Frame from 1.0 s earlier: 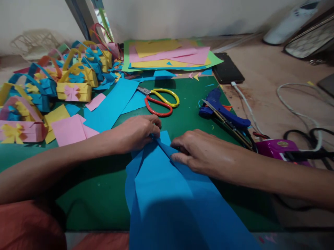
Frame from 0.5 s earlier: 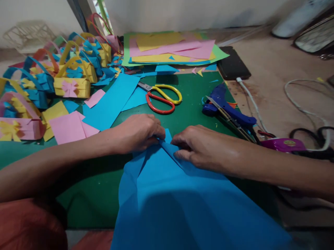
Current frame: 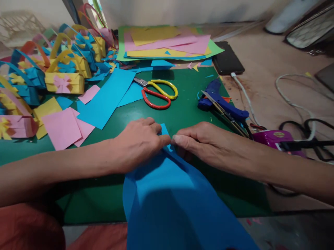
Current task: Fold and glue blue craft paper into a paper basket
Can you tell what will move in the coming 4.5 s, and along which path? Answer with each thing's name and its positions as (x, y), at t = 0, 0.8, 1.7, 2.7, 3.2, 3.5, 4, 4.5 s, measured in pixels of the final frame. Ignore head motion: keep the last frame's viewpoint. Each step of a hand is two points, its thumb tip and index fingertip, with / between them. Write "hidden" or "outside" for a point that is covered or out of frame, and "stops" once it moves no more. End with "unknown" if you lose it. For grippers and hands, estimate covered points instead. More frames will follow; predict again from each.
large creased blue craft paper sheet: (175, 198) (133, 198) (134, 199) (140, 195) (141, 191) (139, 192) (137, 195) (135, 199)
left hand: (157, 144)/(158, 144) (159, 151)/(155, 151) (159, 153)/(150, 153) (161, 149)/(151, 151) (152, 143)/(150, 146) (154, 145)/(152, 147) (157, 151)/(154, 152) (158, 148)/(158, 152)
right hand: (172, 139)/(189, 154) (186, 195)/(175, 196) (176, 159)/(185, 167) (175, 161)/(184, 165) (176, 159)/(192, 162) (175, 160)/(185, 164) (176, 159)/(180, 162) (177, 157)/(180, 160)

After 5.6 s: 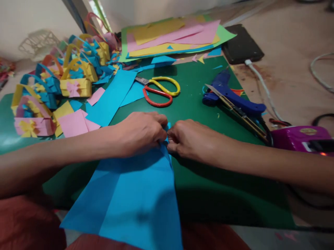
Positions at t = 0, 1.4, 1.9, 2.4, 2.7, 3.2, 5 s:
large creased blue craft paper sheet: (133, 191) (157, 187) (161, 190) (160, 185) (160, 181) (163, 179) (138, 177)
left hand: (158, 140)/(155, 143) (158, 137)/(162, 130) (167, 151)/(165, 133) (145, 142)/(149, 141) (145, 188)/(162, 165) (142, 172)/(157, 162) (152, 169)/(150, 165)

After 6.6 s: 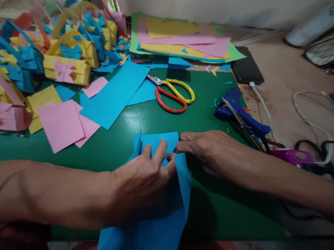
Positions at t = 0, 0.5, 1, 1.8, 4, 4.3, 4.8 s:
large creased blue craft paper sheet: (159, 201) (161, 201) (148, 195) (145, 188) (144, 203) (149, 203) (154, 201)
left hand: (168, 189)/(171, 169) (162, 188)/(169, 175) (160, 177)/(165, 161) (160, 159)/(162, 149) (158, 171)/(157, 170) (155, 166)/(170, 163) (149, 163)/(158, 159)
right hand: (195, 155)/(182, 158) (200, 179)/(190, 181) (207, 222)/(190, 208) (199, 215)/(193, 215) (200, 175)/(193, 176) (200, 174)/(193, 174) (200, 172)/(192, 170)

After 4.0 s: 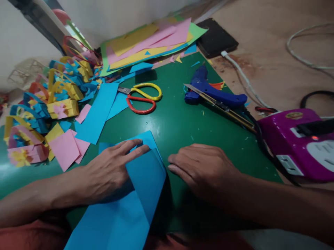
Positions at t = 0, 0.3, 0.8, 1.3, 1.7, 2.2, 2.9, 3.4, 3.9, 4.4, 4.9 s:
large creased blue craft paper sheet: (126, 198) (126, 197) (134, 195) (131, 201) (141, 198) (140, 203) (160, 194) (155, 202) (152, 177) (146, 181) (137, 189)
left hand: (137, 169)/(141, 168) (130, 164)/(146, 159) (126, 163)/(138, 158) (134, 162)/(144, 154) (140, 138)/(145, 119) (141, 141)/(138, 143) (142, 148)/(150, 115) (140, 145)/(151, 134) (134, 132)/(138, 130) (138, 130)/(140, 131) (138, 130)/(140, 130)
right hand: (170, 164)/(171, 166) (170, 163)/(170, 164) (168, 161)/(167, 161) (170, 162)/(154, 154) (173, 156)/(156, 141) (167, 146)/(160, 127) (153, 132)/(159, 141) (147, 132)/(149, 138) (171, 119)/(160, 129) (170, 138)/(161, 138) (171, 155)/(159, 153)

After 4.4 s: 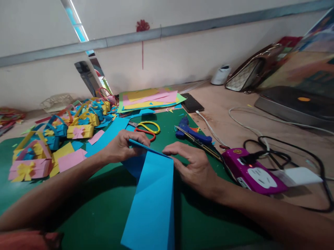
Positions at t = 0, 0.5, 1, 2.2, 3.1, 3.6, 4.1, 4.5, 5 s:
large creased blue craft paper sheet: (151, 187) (146, 190) (142, 190) (139, 191) (152, 213) (149, 210) (147, 209) (148, 209) (153, 213)
left hand: (147, 150)/(148, 151) (148, 150)/(149, 150) (150, 154)/(150, 153) (131, 154)/(135, 156) (142, 177)/(136, 176) (143, 168)/(144, 152) (144, 178)/(135, 162) (143, 168)/(137, 171) (143, 176)/(145, 172)
right hand: (168, 156)/(163, 156) (169, 165)/(163, 162) (173, 170)/(163, 163) (159, 162)/(152, 151) (158, 168)/(151, 161) (160, 168)/(155, 162) (163, 167)/(157, 161) (163, 165)/(157, 159) (163, 168)/(154, 163)

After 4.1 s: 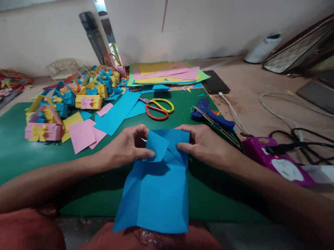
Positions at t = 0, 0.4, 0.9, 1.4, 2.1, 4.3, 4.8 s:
large creased blue craft paper sheet: (158, 182) (159, 182) (163, 185) (165, 188) (169, 183) (163, 159) (156, 170)
left hand: (158, 154)/(148, 138) (157, 144)/(150, 146) (155, 152)/(156, 149) (156, 149)/(156, 112) (148, 150)/(159, 136) unknown
right hand: (177, 146)/(171, 140) (177, 144)/(171, 138) (177, 148)/(168, 141) (173, 149)/(162, 141) (167, 155)/(163, 144) (166, 143)/(167, 143) (167, 146)/(169, 147)

